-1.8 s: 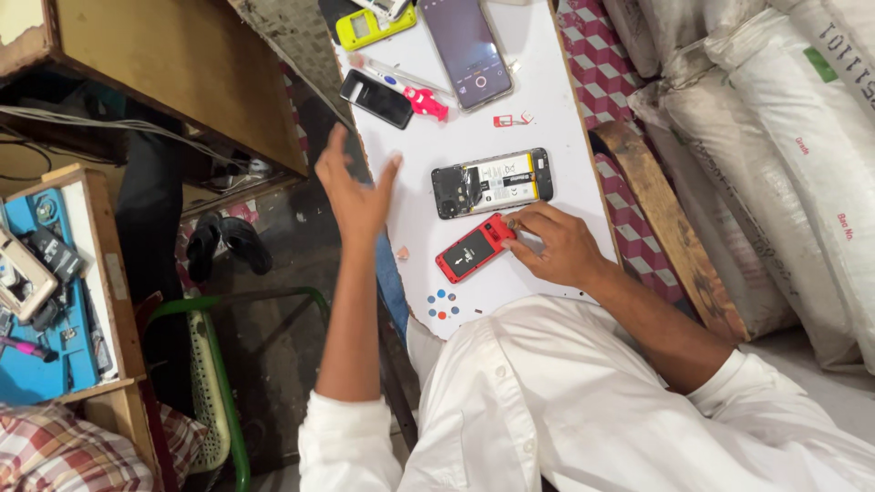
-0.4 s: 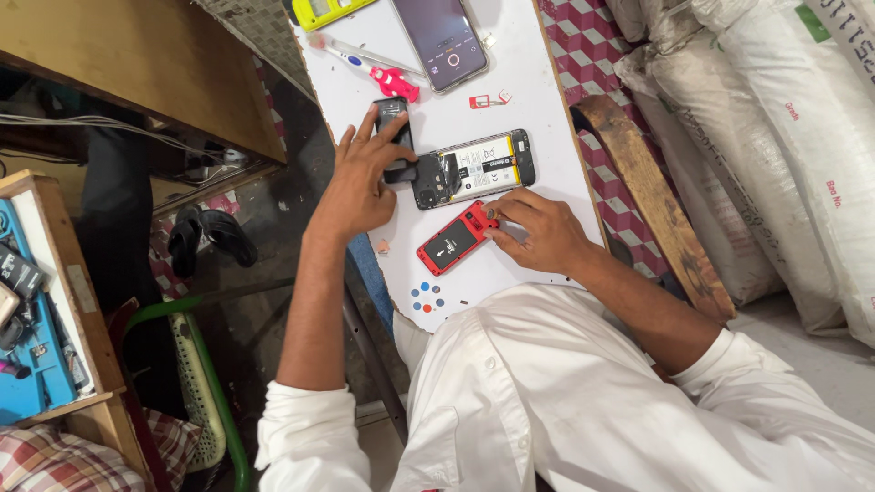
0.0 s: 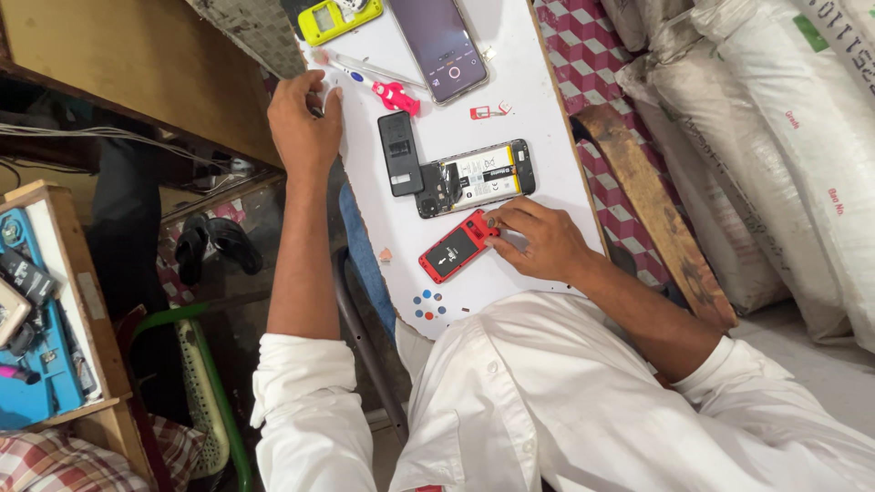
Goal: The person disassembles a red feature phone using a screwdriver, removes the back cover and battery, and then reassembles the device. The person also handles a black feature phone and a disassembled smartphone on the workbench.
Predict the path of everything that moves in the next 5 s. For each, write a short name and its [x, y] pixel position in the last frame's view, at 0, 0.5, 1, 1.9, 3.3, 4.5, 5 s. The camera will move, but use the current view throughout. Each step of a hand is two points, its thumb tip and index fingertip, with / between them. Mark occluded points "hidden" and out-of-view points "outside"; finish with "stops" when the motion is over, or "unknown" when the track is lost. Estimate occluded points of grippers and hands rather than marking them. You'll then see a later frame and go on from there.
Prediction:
red feature phone: [457, 247] [457, 247] [457, 247] [457, 247] [452, 268] stops
copper-colored precision screwdriver: [496, 227] [495, 225] [486, 252] [468, 262] [472, 230] [497, 190] [480, 214]
left hand: [337, 92]/[321, 73] [332, 74]/[325, 73] [447, 271]/[445, 269] [462, 292]/[454, 258] [472, 284]/[443, 241] stops
right hand: [488, 240]/[489, 220] [488, 240]/[489, 219] [481, 259]/[477, 243] [474, 260]/[471, 253] [468, 232]/[463, 229] [501, 203]/[496, 200] [473, 229]/[490, 187]

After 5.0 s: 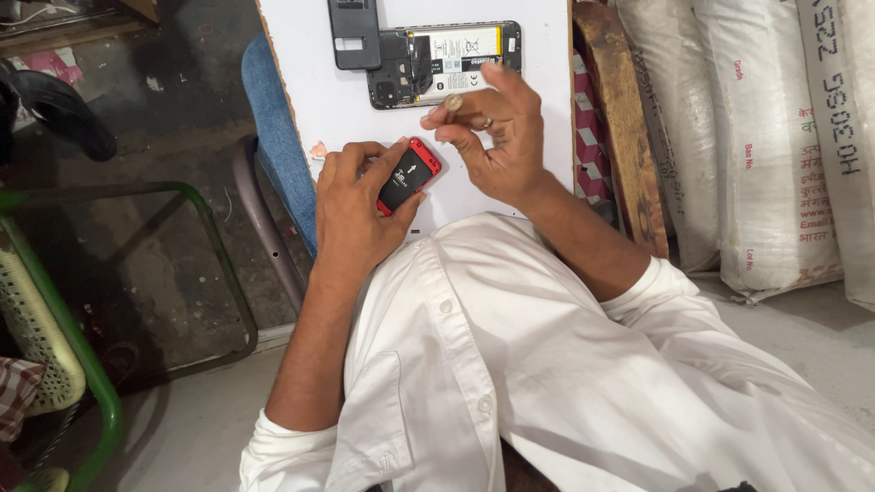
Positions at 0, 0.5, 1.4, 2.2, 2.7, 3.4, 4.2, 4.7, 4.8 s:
red feature phone: [405, 176] [405, 179] [386, 185] [406, 211] [406, 217] stops
copper-colored precision screwdriver: [458, 109] [433, 119] [432, 105] [464, 132] [452, 142] stops
left hand: [420, 202]/[405, 138] [419, 203]/[405, 143] [403, 200]/[386, 153] [417, 225]/[400, 177] stops
right hand: [444, 130]/[479, 73] [418, 137]/[439, 113] [385, 149]/[386, 120] [402, 169]/[411, 144] [401, 179]/[402, 155] stops

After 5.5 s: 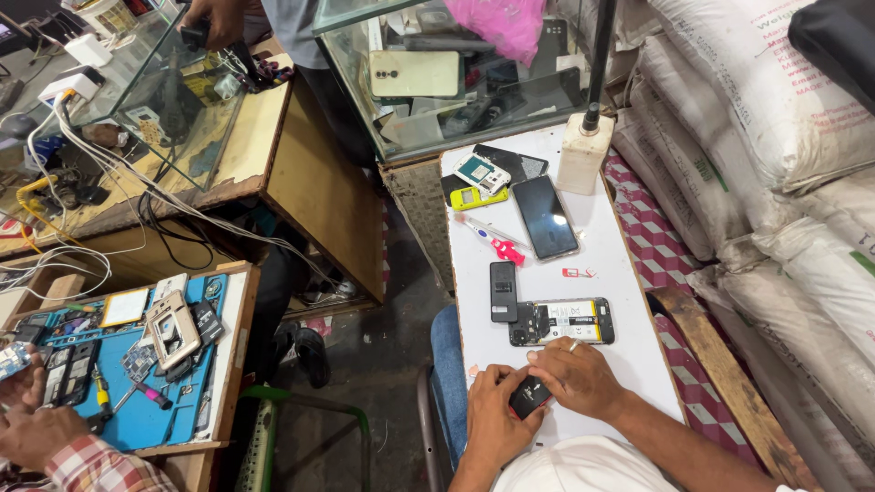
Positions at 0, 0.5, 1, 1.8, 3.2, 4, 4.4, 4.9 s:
copper-colored precision screwdriver: [570, 350] [570, 351] [569, 349] [575, 348] [579, 377] [576, 386] [574, 374] [570, 373]
left hand: [543, 414]/[528, 373] [546, 415]/[528, 369] [521, 434]/[498, 390] [519, 429]/[497, 387] [509, 411]/[507, 376] [511, 390]/[507, 373] stops
right hand: [530, 372]/[533, 355] [532, 372]/[535, 355] [533, 372]/[534, 352] [536, 370]/[539, 354] [546, 387]/[542, 372] [548, 394]/[548, 375] [545, 386]/[544, 371] [545, 385]/[546, 373]

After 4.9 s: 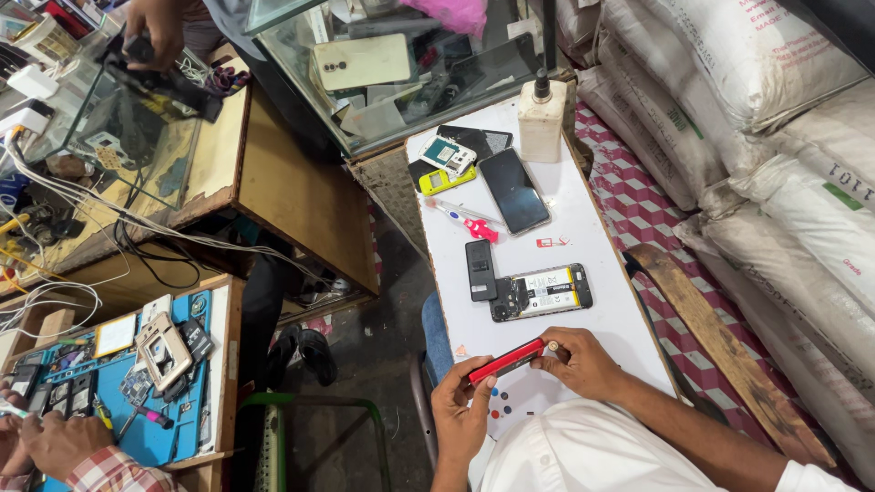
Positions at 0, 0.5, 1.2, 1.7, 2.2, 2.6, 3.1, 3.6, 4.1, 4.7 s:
red feature phone: [507, 362] [512, 365] [502, 355] [501, 357] [506, 364] [509, 364] [512, 364] [537, 352] stops
copper-colored precision screwdriver: [554, 348] [556, 347] [546, 363] [542, 362] [545, 354] [546, 350] [547, 353] [560, 346] [555, 352] [548, 359]
left hand: [493, 378]/[487, 361] [501, 380]/[493, 359] [508, 371]/[506, 368] [499, 372]/[501, 362] [505, 377]/[500, 362] [507, 374]/[503, 369] [509, 372]/[505, 367] [516, 378]/[509, 357] [498, 367]/[486, 348] [508, 305]/[470, 271]
right hand: [530, 363]/[531, 351] [531, 374]/[543, 364] [516, 391]/[515, 376] [516, 385]/[521, 372] [519, 368]/[513, 356] [518, 370]/[512, 353] [522, 368]/[515, 349] [546, 354]/[538, 339] [537, 360]/[532, 340] [536, 357]/[538, 343]

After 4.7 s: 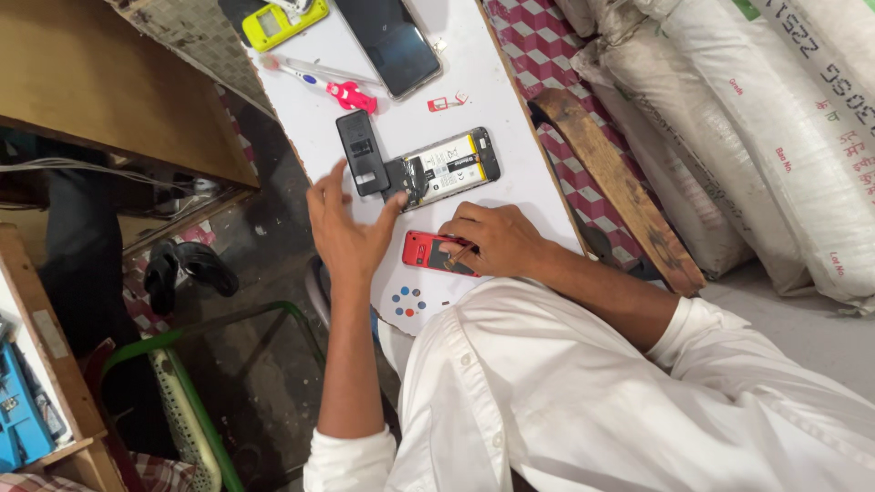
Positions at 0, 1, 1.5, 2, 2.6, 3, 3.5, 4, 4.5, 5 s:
black phone back cover: [362, 153] [340, 136] [353, 132] [353, 130] [340, 135] stops
copper-colored precision screwdriver: [458, 251] [458, 247] [459, 249] [460, 249] [457, 250] [476, 232] [481, 242] [470, 245] [466, 249] [464, 249]
left hand: [402, 198]/[345, 160] [322, 150]/[324, 135] [327, 137]/[337, 124] [324, 159]/[318, 146] [413, 275]/[397, 252] [412, 272]/[392, 245] [414, 273]/[396, 248] [408, 277]/[392, 252] stops
right hand: [444, 252]/[445, 236] [443, 247]/[445, 232] [443, 248]/[446, 233] [443, 249]/[447, 234] [444, 244]/[445, 231] [451, 228]/[453, 220] [454, 231]/[456, 224] [447, 236]/[449, 229] stops

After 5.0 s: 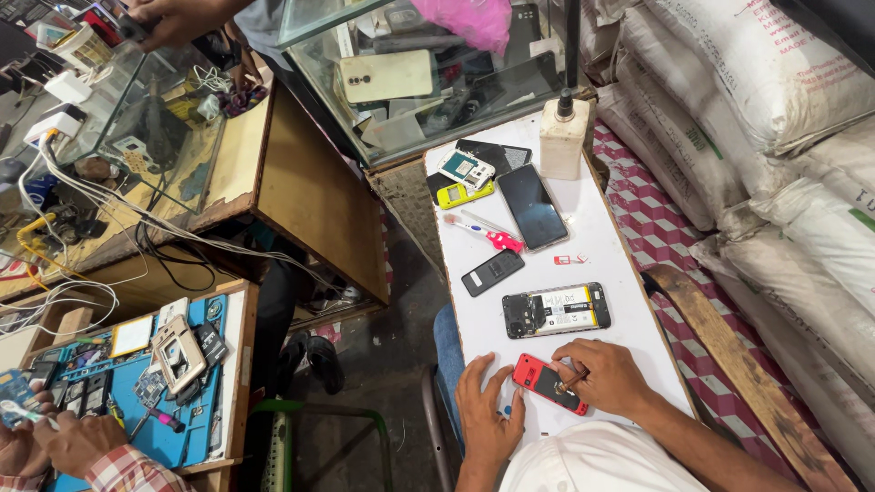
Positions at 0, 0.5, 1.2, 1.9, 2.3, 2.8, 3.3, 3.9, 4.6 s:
copper-colored precision screwdriver: [570, 379] [571, 379] [567, 379] [569, 376] [569, 376] [572, 373] [608, 347] [639, 335] [640, 331]
left hand: [519, 393]/[509, 369] [519, 393]/[509, 368] [519, 390]/[509, 365] [522, 386]/[512, 360] [518, 385]/[513, 358] [520, 381]/[512, 361] [517, 383]/[512, 357] [501, 387]/[508, 354] [480, 381]/[456, 353]
right hand: [554, 366]/[557, 359] [555, 366]/[557, 359] [554, 365]/[556, 357] [554, 362]/[557, 353] [555, 359]/[558, 351] [557, 357]/[559, 350] [576, 334]/[574, 330] [660, 315]/[596, 326] [639, 312]/[602, 328]

